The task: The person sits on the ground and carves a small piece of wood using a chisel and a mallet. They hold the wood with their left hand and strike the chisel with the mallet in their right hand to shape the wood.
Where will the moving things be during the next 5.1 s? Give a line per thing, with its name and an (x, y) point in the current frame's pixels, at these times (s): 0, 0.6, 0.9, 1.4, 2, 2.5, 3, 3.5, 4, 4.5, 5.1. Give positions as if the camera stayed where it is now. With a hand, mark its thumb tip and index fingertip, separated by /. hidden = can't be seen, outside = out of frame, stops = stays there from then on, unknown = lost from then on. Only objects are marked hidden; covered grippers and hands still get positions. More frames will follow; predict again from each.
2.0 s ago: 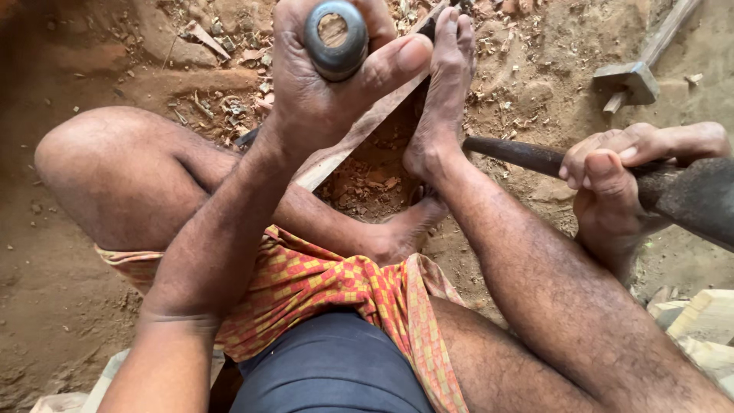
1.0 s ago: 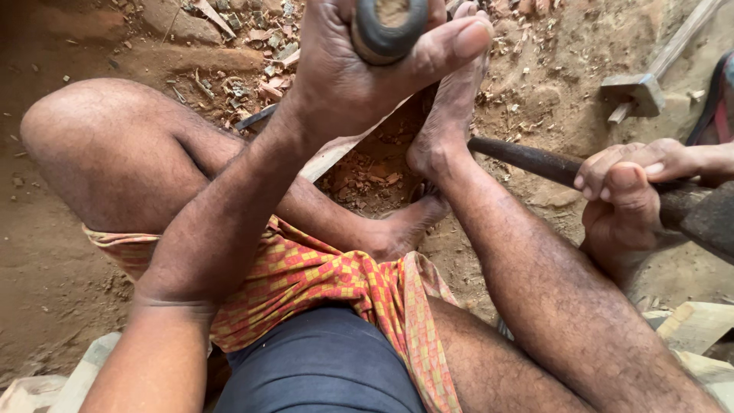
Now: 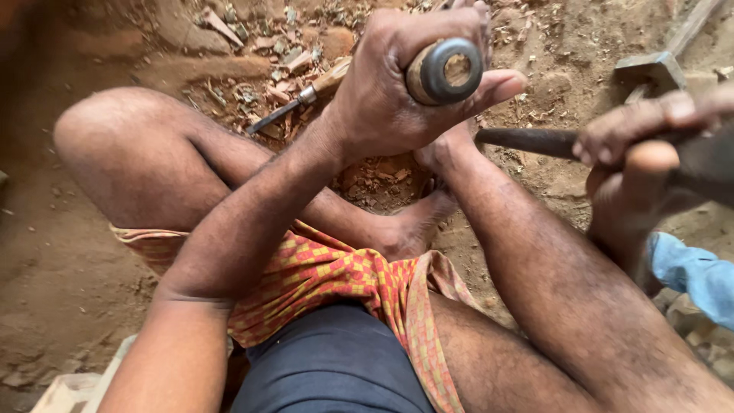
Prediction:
wide chisel with orange blade and metal-ringed handle: (436, 76) (426, 79) (426, 79) (427, 79) (365, 32) (375, 12) (358, 12) outside hidden hidden hidden
iron adze (mallet) with dark handle: (654, 158) (627, 102) (630, 124) (707, 135) (669, 135) (663, 131) (663, 129) (680, 124) (508, 72) (492, 92) (504, 123)
left hand: (512, 93)/(465, 83) (478, 111)/(466, 81) (503, 109)/(513, 80) (494, 51)/(462, 68) (428, 36)/(389, 52) (448, 7)/(406, 31) outside/(395, 18) (462, 28)/(422, 31) (420, 82)/(397, 75) (434, 65)/(420, 53) (449, 86)/(445, 38)
right hand: (455, 46)/(450, 37) (431, 54)/(432, 50) (463, 108)/(480, 90) (641, 94)/(671, 90) (479, 3)/(470, 0) (475, 9)/outside (469, 6)/outside (485, 28)/(468, 9) (528, 104)/(517, 38) (526, 123)/(520, 64) (524, 117)/(520, 65)

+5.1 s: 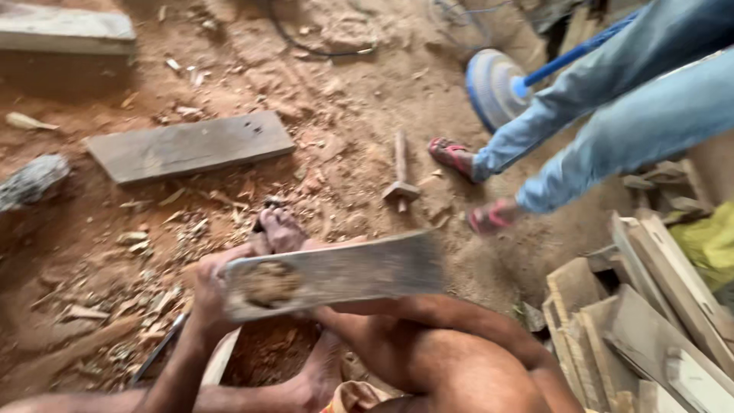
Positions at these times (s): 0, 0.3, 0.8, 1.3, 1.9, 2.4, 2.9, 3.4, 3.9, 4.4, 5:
wide chisel with orange blade and metal-ringed handle: hidden (247, 274) (211, 279) hidden hidden (283, 296) (256, 271) (263, 273) (253, 262) (190, 257) (198, 276)
iron adze (mallet) with dark handle: (327, 278) (391, 251) (386, 242) (365, 240) (394, 242) (401, 225) (395, 221) (394, 217) (395, 219) (394, 221) (405, 222)
left hand: (271, 280)/(253, 256) (279, 255)/(263, 271) (261, 265)/(249, 276) (243, 252)/(232, 259) (292, 275)/(279, 275) (302, 276)/(283, 288) (286, 258)/(277, 262) (294, 264)/(274, 270) (288, 253)/(274, 259) (218, 233)/(225, 265) (252, 264)/(230, 236)
right hand: (335, 268)/(315, 242) (277, 246)/(267, 215) (312, 246)/(324, 240) (304, 250)/(320, 245) (332, 249)/(340, 240) (353, 229)/(362, 225) (353, 223)/(361, 220) (354, 221)/(361, 218) (356, 222)/(363, 219) (351, 225)/(360, 220) (292, 219)/(284, 213)

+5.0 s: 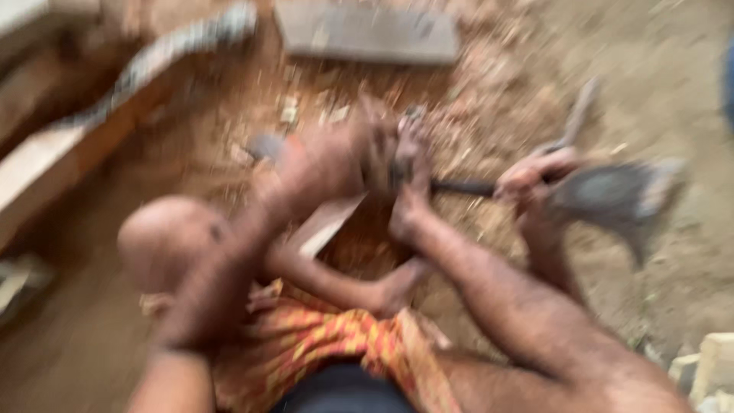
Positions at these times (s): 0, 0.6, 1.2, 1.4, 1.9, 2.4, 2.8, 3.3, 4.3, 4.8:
wide chisel with orange blade and metal-ringed handle: (333, 163) (288, 170) (252, 176) stops
narrow chisel with pale wooden handle: (278, 195) (278, 195) (305, 175) (314, 169) (353, 121) (316, 109) (285, 109) (299, 117) (364, 161) (361, 115)
iron adze (mallet) with dark handle: (579, 193) (561, 210) (548, 185) (541, 187) (584, 204) (588, 217) (589, 216) (585, 214) (460, 164) (546, 186)
left hand: (383, 171)/(374, 135) (326, 143)/(311, 154) (313, 177)/(313, 160) (321, 162)/(317, 153) (383, 145)/(368, 138) (400, 150)/(386, 129) (375, 131)/(377, 120) (395, 130)/(385, 127) (408, 183)/(404, 177) (379, 141)/(365, 148)
right hand: (442, 140)/(433, 131) (407, 125)/(397, 124) (407, 131)/(394, 128) (401, 132)/(395, 125) (409, 125)/(399, 128) (414, 139)/(410, 132) (408, 135)/(397, 138) (404, 139)/(390, 144) (429, 187)/(438, 170) (493, 170)/(517, 167)

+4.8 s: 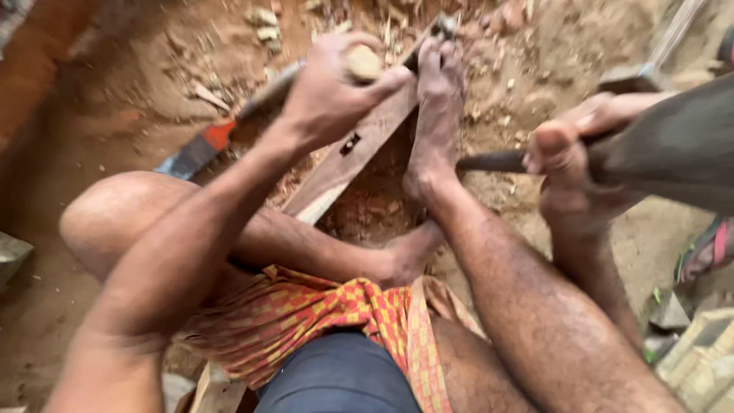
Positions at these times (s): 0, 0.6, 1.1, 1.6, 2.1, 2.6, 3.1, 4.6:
narrow chisel with pale wooden handle: (360, 69) (413, 74) (459, 67) (452, 56) (446, 47) (395, 86) (451, 102) hidden
iron adze (mallet) with dark handle: (631, 155) (681, 177) (575, 62) (506, 70) (636, 167) (618, 175) (653, 192) (652, 179)
left hand: (394, 68)/(375, 77) (456, 93)/(437, 79) (478, 90)/(471, 73) (465, 97)/(463, 78) (456, 63)/(451, 76) (436, 112)/(418, 94) (477, 129)/(456, 107) (451, 87)/(437, 80)
right hand: (553, 126)/(590, 122) (394, 108)/(408, 105) (387, 122)/(399, 114) (410, 130)/(421, 112) (435, 85)/(427, 85) (437, 67)/(426, 66) (415, 100)/(418, 98) (435, 89)/(416, 89)

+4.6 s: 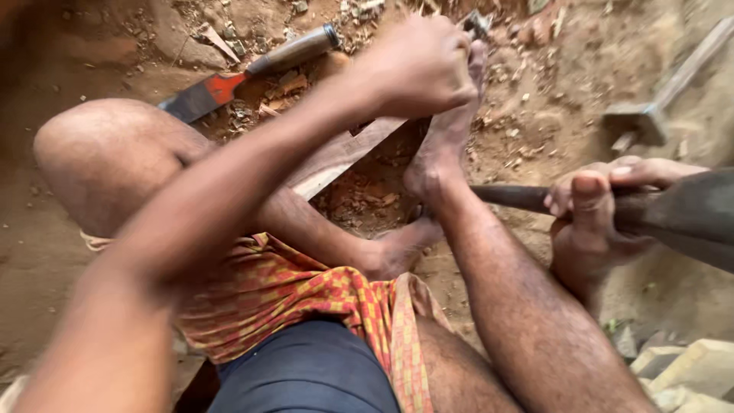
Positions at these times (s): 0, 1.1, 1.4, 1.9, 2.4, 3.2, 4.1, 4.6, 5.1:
narrow chisel with pale wooden handle: hidden (349, 98) (376, 69) (417, 72) (434, 108) (426, 51) (411, 147) (434, 100) (437, 106)
iron adze (mallet) with dark handle: (648, 210) (627, 207) (627, 210) (633, 218) (639, 208) (661, 250) (624, 204) (616, 235) (610, 230)
left hand: (475, 87)/(462, 78) (355, 113)/(350, 102) (407, 111)/(389, 79) (456, 116)/(445, 66) (463, 143)/(446, 118) (464, 87)/(447, 64) (451, 160)/(441, 126) (473, 142)/(453, 104) (468, 146)/(452, 115)
right hand: (459, 87)/(436, 84) (468, 56)/(460, 45) (454, 53)/(464, 26) (453, 75)/(460, 55) (449, 95)/(449, 78) (453, 73)/(452, 59) (464, 78)/(451, 68) (465, 85)/(446, 73) (461, 84)/(443, 73)

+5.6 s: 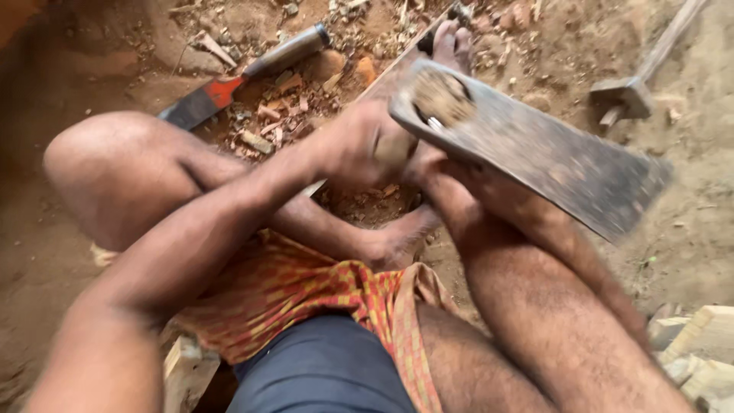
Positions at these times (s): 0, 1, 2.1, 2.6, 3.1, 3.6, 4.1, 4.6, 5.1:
narrow chisel with pale wooden handle: (392, 149) (412, 76) (415, 80) (402, 112) (408, 89) (403, 73) (369, 95) (333, 119) (328, 151)
iron adze (mallet) with dark handle: (510, 147) (631, 222) (619, 207) (524, 126) (587, 167) (651, 140) (664, 125) (624, 161) (619, 174)
left hand: (416, 143)/(407, 142) (453, 105)/(433, 77) (460, 109)/(433, 91) (424, 132)/(419, 110) (443, 96)/(424, 87) (427, 82)/(404, 97) (411, 99)/(413, 79) (357, 123)/(345, 144) (340, 154)/(334, 171)
right hand: (454, 68)/(431, 60) (459, 54)/(439, 60) (446, 68)/(435, 63) (470, 146)/(479, 116) (492, 143)/(502, 128) (504, 38)/(498, 43) (451, 28)/(433, 27) (447, 40)/(439, 31) (438, 31)/(429, 18)

